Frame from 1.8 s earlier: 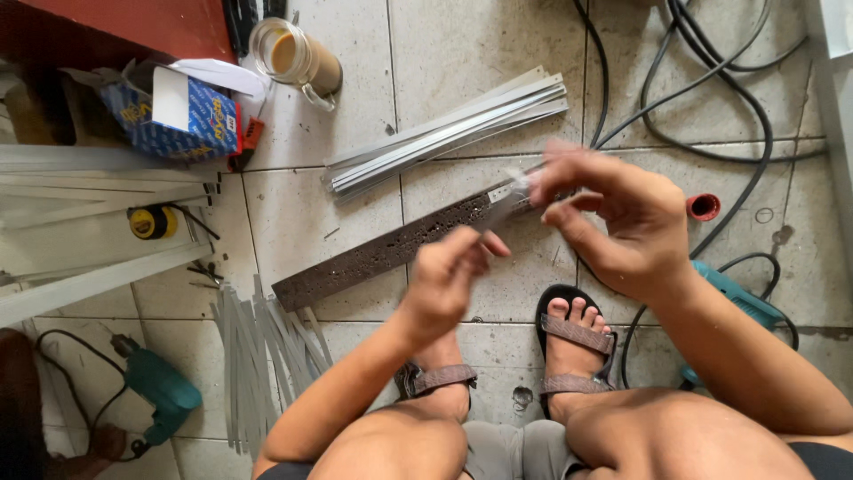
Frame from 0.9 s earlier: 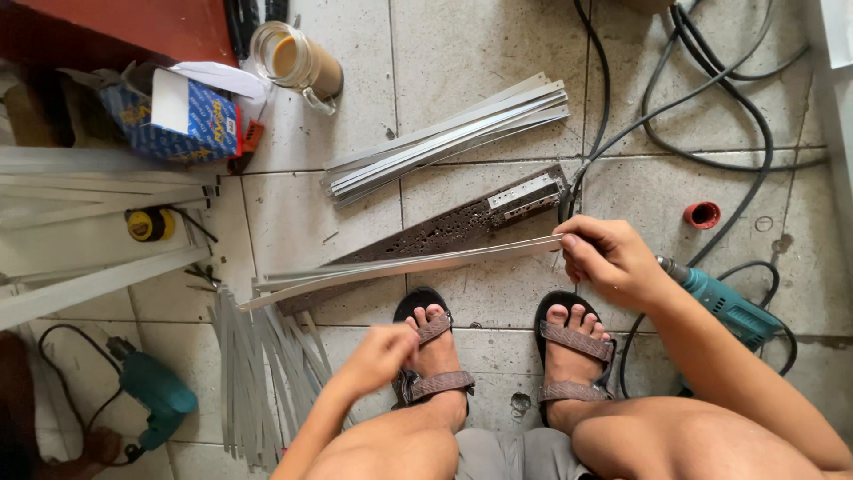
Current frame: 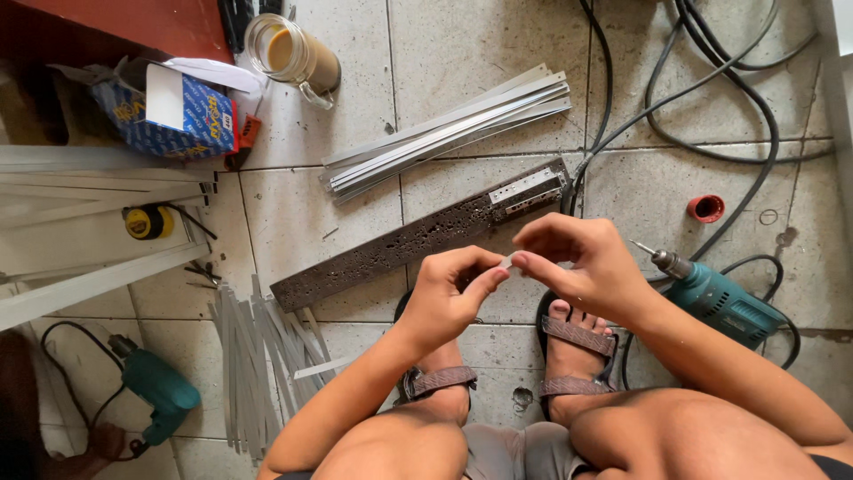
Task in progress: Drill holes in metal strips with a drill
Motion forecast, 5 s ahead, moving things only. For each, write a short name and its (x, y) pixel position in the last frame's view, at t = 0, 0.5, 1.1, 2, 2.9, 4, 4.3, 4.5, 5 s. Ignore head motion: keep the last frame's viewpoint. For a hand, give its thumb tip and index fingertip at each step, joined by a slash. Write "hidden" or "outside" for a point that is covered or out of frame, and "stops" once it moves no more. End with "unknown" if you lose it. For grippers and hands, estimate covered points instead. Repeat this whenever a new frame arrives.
bunch of thin metal strips: (400, 333) (444, 353) (510, 269) (381, 312) (385, 267) (434, 246) (437, 239) (443, 239) (434, 235)
left hand: (506, 270)/(511, 266) (506, 274)/(515, 277) (507, 270)/(515, 271) (513, 262)/(512, 258) (479, 239)/(481, 219) (467, 239)/(464, 237) (467, 229)/(464, 227) (466, 227)/(463, 224) (472, 220)/(469, 219)
right hand: (524, 259)/(515, 247) (517, 268)/(510, 262) (534, 261)/(515, 259) (525, 256)/(516, 249) (551, 206)/(545, 198) (553, 198)/(548, 188) (573, 185)/(566, 174) (577, 188)/(570, 177) (565, 175)/(561, 163)

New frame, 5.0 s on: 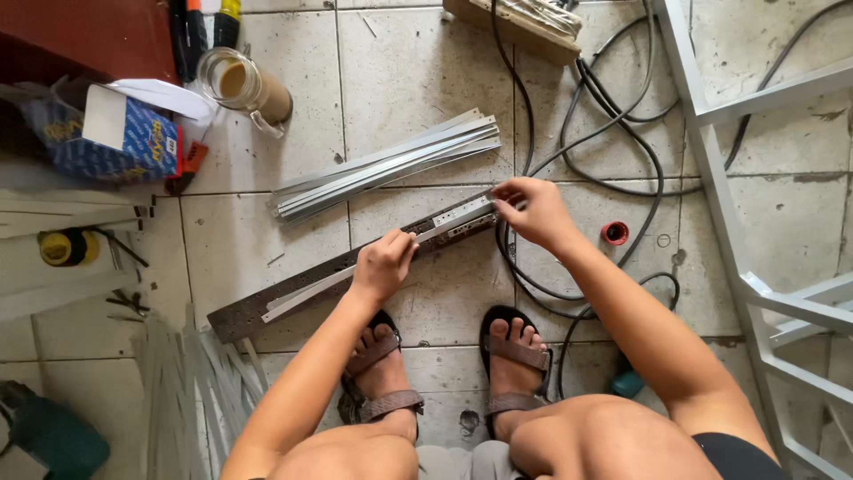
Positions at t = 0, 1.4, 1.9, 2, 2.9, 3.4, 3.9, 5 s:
teal electric drill: (629, 373) (629, 373) (629, 373) (647, 313) (544, 245) (523, 223) (523, 204) (470, 180)
left hand: (416, 245)/(414, 244) (438, 236)/(436, 236) stops
right hand: (498, 203)/(494, 193) (489, 196)/(486, 201) (663, 303)/(695, 296) (650, 336)/(673, 330) (642, 312)/(629, 239) (615, 286)/(598, 220) (629, 274)/(606, 208) (625, 272)/(560, 211)

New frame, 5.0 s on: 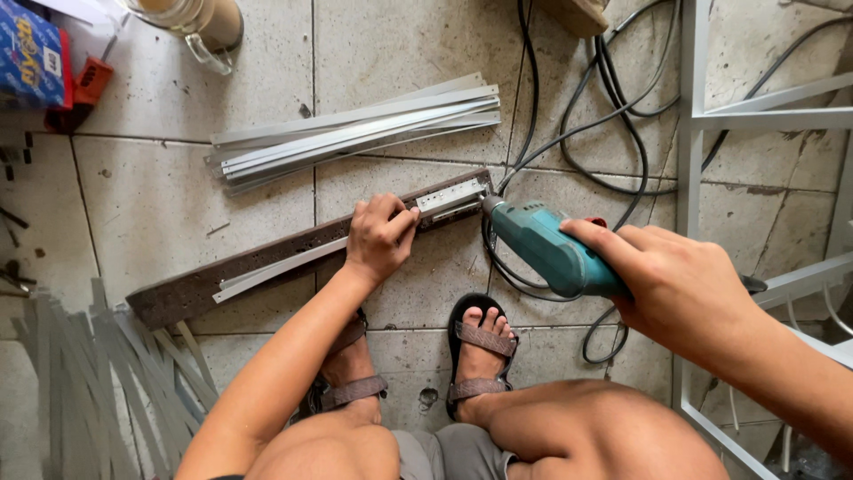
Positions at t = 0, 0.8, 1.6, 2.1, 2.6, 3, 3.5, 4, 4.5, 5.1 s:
bunch of thin metal strips: (344, 244) (343, 245) (344, 246) (344, 247) (344, 246) (345, 244) (338, 233) (337, 231) (338, 229) (333, 316)
teal electric drill: (557, 253) (538, 254) (544, 258) (547, 256) (549, 256) (545, 254) (547, 247) (548, 250) (657, 291) (587, 309)
left hand: (415, 216)/(409, 220) (414, 216)/(413, 219) (415, 215)/(413, 219) (415, 215)/(414, 219) (415, 214)/(412, 219) (416, 214)/(412, 219) (411, 206)/(406, 209) (411, 202)/(404, 207) (404, 204)/(404, 200) (400, 307)/(407, 311)
right hand: (623, 298)/(572, 229) (625, 290)/(563, 232) (624, 282)/(556, 238) (621, 283)/(559, 233) (622, 284)/(559, 231) (614, 273)/(552, 230) (598, 271)/(546, 212) (601, 277)/(552, 217) (665, 335)/(696, 278) (583, 333)/(571, 324)

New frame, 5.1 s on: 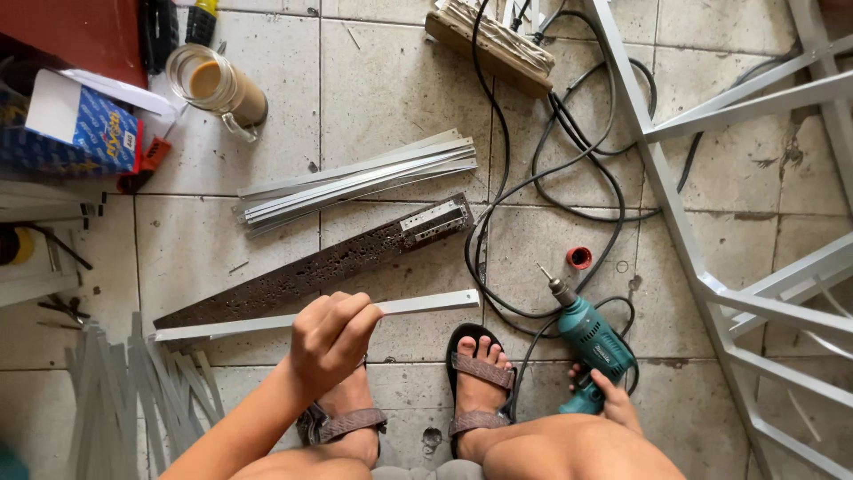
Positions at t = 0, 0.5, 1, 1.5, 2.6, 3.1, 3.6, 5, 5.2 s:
bunch of thin metal strips: (317, 317) (327, 309) (393, 294) (400, 270) (349, 186) stops
teal electric drill: (594, 344) (575, 346) stops
thin metal strip: hidden hidden hidden hidden hidden hidden (165, 432) (357, 336) (360, 333)
left hand: (370, 304)/(376, 308) (422, 294)/(421, 300) (365, 304)/(333, 307) (370, 276)/(337, 292) (259, 261)/(215, 228) (187, 419)/(170, 422) (166, 430)/(162, 431) (359, 348)/(364, 327) (364, 347)/(371, 328)
right hand: (592, 369)/(580, 361) (475, 320)/(479, 276) (519, 307)/(516, 307) (516, 270)/(506, 242) (427, 359)/(424, 357) (427, 359)/(421, 359) (431, 357)/(425, 358) (449, 307)/(444, 274) (438, 293)/(432, 265)

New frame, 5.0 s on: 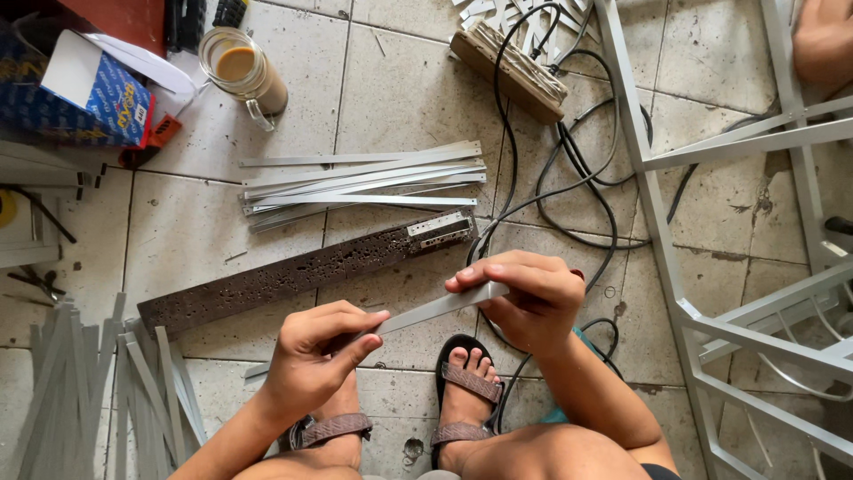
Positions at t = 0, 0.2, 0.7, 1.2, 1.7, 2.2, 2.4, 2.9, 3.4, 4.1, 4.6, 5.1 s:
thin metal strip: (386, 325) (386, 324) (389, 326) (422, 307) (458, 282) (488, 279) (404, 330) (413, 280) (420, 283) (427, 290) (423, 306) (432, 312)
thin metal strips: hidden hidden hidden hidden (177, 414) (175, 363) (279, 299) (408, 285) (417, 287) (424, 293) (423, 306) (432, 312)
left hand: (380, 340)/(386, 320) (383, 340)/(390, 322) (387, 340)/(391, 329) (298, 315)/(304, 301) (161, 396)/(155, 390) (183, 345)/(200, 331) (310, 270)/(310, 293) (401, 281)/(423, 288) (406, 288)/(434, 300) (420, 300)/(439, 292) (429, 312)/(431, 333) (436, 323)/(429, 331)
right hand: (484, 302)/(485, 269) (471, 289)/(470, 261) (454, 284)/(459, 248) (526, 256)/(531, 246) (559, 237)/(568, 226) (542, 243)/(551, 225) (479, 269)/(489, 244) (461, 254)/(469, 226) (446, 252)/(456, 219) (438, 281)/(438, 257) (434, 306)/(429, 306) (441, 316)/(440, 315)

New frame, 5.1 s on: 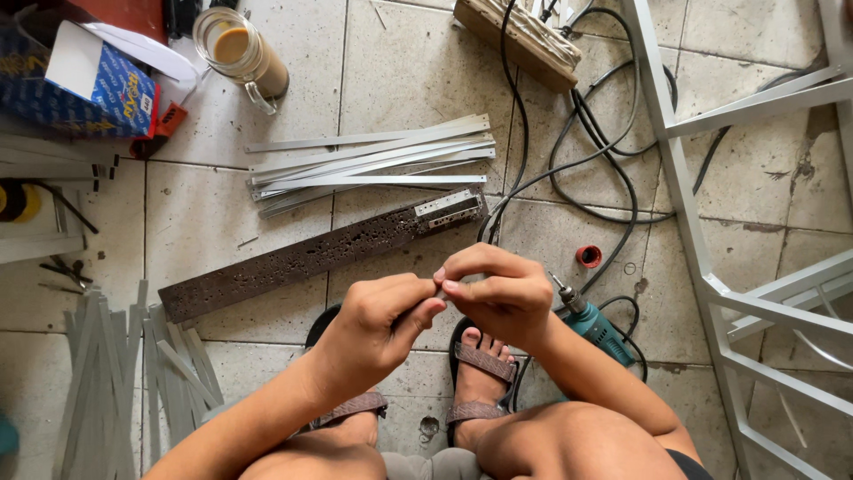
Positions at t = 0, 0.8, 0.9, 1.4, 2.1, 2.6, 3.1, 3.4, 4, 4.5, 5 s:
thin metal strip: (437, 293) (443, 302) (441, 300) (436, 300) (293, 310) (387, 255) (354, 252) (355, 251) (352, 246) (356, 249) (362, 245)
thin metal strips: (437, 293) (443, 302) (441, 300) (436, 300) (293, 310) (387, 255) (354, 252) (355, 251) (352, 246) (356, 249) (362, 245)
left hand: (441, 304)/(435, 313) (441, 309)/(427, 328) (437, 307)/(429, 326) (437, 309)/(422, 328) (416, 279)/(414, 271) (286, 290)/(282, 275) (363, 255)/(362, 245) (357, 252)/(352, 254) (354, 249)/(350, 250) (356, 251)/(352, 251) (366, 250)/(362, 237)
right hand: (446, 297)/(445, 296) (455, 314)/(451, 288) (451, 314)/(450, 291) (446, 313)/(441, 300) (463, 253)/(459, 260) (530, 212)/(528, 219) (482, 205)/(482, 211) (476, 203)/(478, 207) (487, 195)/(487, 191) (473, 202)/(467, 202) (468, 194)/(469, 202)

